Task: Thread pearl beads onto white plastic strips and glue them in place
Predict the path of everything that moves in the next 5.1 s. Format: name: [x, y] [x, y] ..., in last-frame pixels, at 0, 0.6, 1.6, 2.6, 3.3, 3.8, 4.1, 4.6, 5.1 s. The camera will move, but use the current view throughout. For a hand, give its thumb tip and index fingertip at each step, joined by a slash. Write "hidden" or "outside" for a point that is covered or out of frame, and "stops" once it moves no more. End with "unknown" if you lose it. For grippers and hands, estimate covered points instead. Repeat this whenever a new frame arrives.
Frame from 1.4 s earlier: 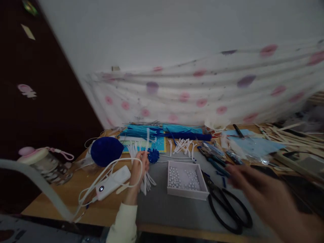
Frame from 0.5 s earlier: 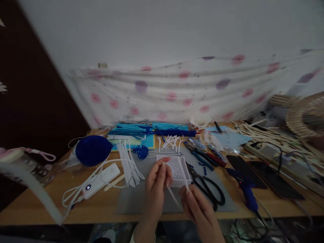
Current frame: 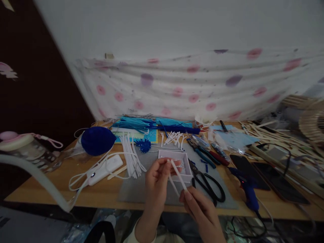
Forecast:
white pipe cleaner strip: [178, 181] [178, 182] [180, 180] [175, 176] [175, 171] [173, 174] [176, 175] stops
left hand: [172, 159]/[172, 162] [175, 162]/[176, 161] [177, 160]/[177, 160] [166, 150]/[163, 156] [166, 150]/[164, 154] [163, 148]/[161, 154] [165, 148]/[163, 155] [168, 148]/[165, 155] [170, 149]/[168, 155]
right hand: [185, 191]/[180, 207] [184, 188]/[181, 207] [187, 188]/[184, 204] [193, 183]/[182, 179] [189, 190]/[185, 185] [189, 190]/[186, 201] [190, 194]/[188, 200] [188, 195]/[189, 202] [188, 196]/[192, 205]

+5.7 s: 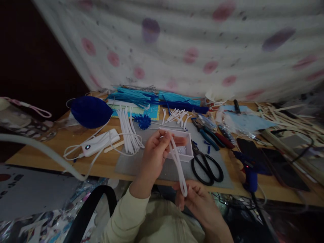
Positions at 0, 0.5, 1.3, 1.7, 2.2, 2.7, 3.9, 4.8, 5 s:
white pipe cleaner strip: [179, 165] [178, 164] [177, 157] [182, 150] [174, 161] [156, 151] [150, 143] [147, 144] [147, 145]
left hand: [176, 130]/[172, 138] [174, 131]/[170, 137] [173, 128]/[174, 135] [188, 146]/[193, 149] [174, 138]/[180, 145] [158, 141]/[164, 150] [154, 136]/[158, 148] [152, 137]/[152, 145] [151, 138]/[151, 146]
right hand: [187, 187]/[174, 189] [188, 184]/[182, 205] [187, 178]/[185, 199] [188, 174]/[185, 193] [177, 179]/[176, 199] [183, 150]/[180, 153] [171, 143]/[167, 146] [165, 151]/[164, 154] [167, 151]/[165, 152]

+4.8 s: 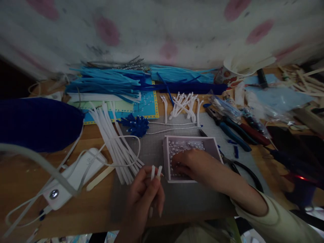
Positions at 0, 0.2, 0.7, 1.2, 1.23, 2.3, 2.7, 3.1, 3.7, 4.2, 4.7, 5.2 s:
white pipe cleaner strip: [154, 185] [154, 189] outside hidden hidden outside outside outside outside outside outside outside
large pearl bead: hidden hidden [232, 203] hidden hidden outside outside outside outside outside outside outside
large pearl bead: hidden hidden hidden hidden hidden hidden hidden [273, 235] hidden hidden outside [238, 238]
left hand: [160, 173]/[161, 178] [160, 175]/[161, 182] outside/[214, 240] unknown
right hand: [178, 167]/[176, 172] [180, 165]/[177, 166] [243, 199]/[219, 197] unknown

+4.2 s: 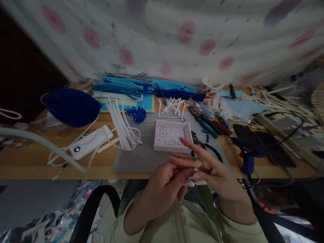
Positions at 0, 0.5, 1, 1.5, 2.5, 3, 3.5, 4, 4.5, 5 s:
white pipe cleaner strip: [188, 180] [180, 166] [184, 161] [182, 163] [183, 163] [183, 163] [187, 166] [188, 170] [185, 168] [185, 166]
large pearl bead: [191, 184] [184, 169] [187, 158] [187, 160] [189, 161] [189, 161] [204, 158] [204, 165] [194, 167] [190, 165]
large pearl bead: [195, 169] [183, 157] [184, 154] [183, 156] [183, 157] [183, 158] [186, 162] [189, 167] [186, 165] [184, 161]
left hand: [195, 166]/[198, 178] [185, 152]/[184, 161] [185, 160]/[186, 163] [188, 160]/[182, 169] [186, 161]/[186, 169] [185, 160]/[185, 173] [190, 163]/[187, 176] [192, 169]/[190, 181] [188, 168]/[187, 182] [186, 164]/[184, 184]
right hand: [192, 175]/[184, 140] [200, 157]/[192, 138] [186, 158]/[185, 158] [186, 160]/[186, 160] [184, 158]/[181, 155] [182, 161]/[181, 158] [202, 160]/[200, 156] [202, 171]/[200, 162] [191, 175]/[193, 165] [190, 167]/[186, 156]

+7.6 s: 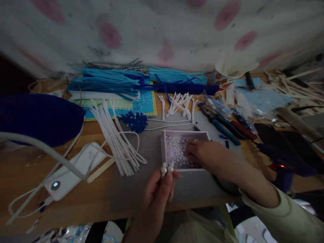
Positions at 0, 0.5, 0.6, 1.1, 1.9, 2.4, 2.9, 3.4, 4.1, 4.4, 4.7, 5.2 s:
white pipe cleaner strip: [168, 177] [207, 197] [220, 208] [250, 235] [245, 226] [242, 228] [243, 229] [244, 225] [217, 195] [179, 188] [169, 180] [168, 180]
large pearl bead: [170, 169] [216, 197] [231, 210] [257, 232] [255, 229] [248, 230] [249, 231] [253, 229] [224, 196] [185, 186] [175, 179] [174, 173]
large pearl bead: [164, 171] [203, 191] [216, 201] [238, 217] [238, 215] [233, 215] [234, 215] [236, 213] [211, 189] [174, 182] [164, 176] [164, 171]
small pearl bead: hidden [214, 175] [222, 183] [259, 215] [257, 212] [252, 217] [255, 219] [253, 219] [214, 184] [175, 177] [166, 172] [164, 167]
left hand: [171, 170]/[180, 180] [210, 192]/[225, 211] [224, 204]/[244, 228] [249, 220]/outside [245, 219]/outside [235, 219]/outside [238, 219]/outside [244, 219]/outside [217, 190]/[227, 218] [186, 182]/[189, 191] [174, 174]/[180, 184] [173, 172]/[179, 180]
right hand: [193, 152]/[191, 157] [217, 174]/[208, 174] [226, 184]/[215, 181] [264, 220]/[257, 205] [256, 215]/[261, 203] [250, 219]/[250, 210] [254, 223]/[250, 208] [256, 227]/[247, 216] [230, 171]/[226, 165] [206, 153]/[201, 154] [195, 152]/[194, 155] [187, 152]/[187, 157]

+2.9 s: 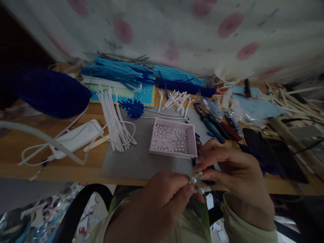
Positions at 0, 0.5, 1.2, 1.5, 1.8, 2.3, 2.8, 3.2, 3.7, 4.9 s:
white pipe cleaner strip: [194, 185] [196, 182] [185, 167] [157, 161] [150, 154] [149, 153] [166, 160] [171, 164] [170, 164] [168, 159]
large pearl bead: [201, 191] [204, 189] [190, 168] [162, 160] [155, 154] [155, 149] [177, 160] [183, 164] [182, 164] [177, 158]
large pearl bead: [193, 180] [195, 178] [182, 163] [154, 156] [147, 151] [147, 147] [167, 157] [171, 162] [170, 162] [169, 158]
small pearl bead: [200, 173] [200, 174] [184, 159] [156, 152] [149, 148] [149, 144] [170, 155] [175, 159] [174, 159] [172, 155]
small pearl bead: hidden hidden hidden hidden hidden hidden [187, 151] [191, 156] [190, 158] [182, 150]
left hand: [194, 181]/[206, 207] [198, 181]/[209, 210] [186, 162]/[189, 185] [162, 154]/[166, 167] [154, 147]/[159, 161] [153, 145]/[159, 157] [175, 157]/[175, 173] [178, 162]/[180, 177] [176, 162]/[179, 178] [171, 159]/[172, 171]
right hand: [200, 177]/[199, 166] [200, 178]/[197, 174] [199, 149]/[197, 145] [187, 141]/[183, 141] [181, 141]/[179, 145] [172, 139]/[172, 142] [184, 149]/[185, 150] [188, 153]/[188, 156] [185, 155]/[184, 159] [182, 148]/[181, 150]

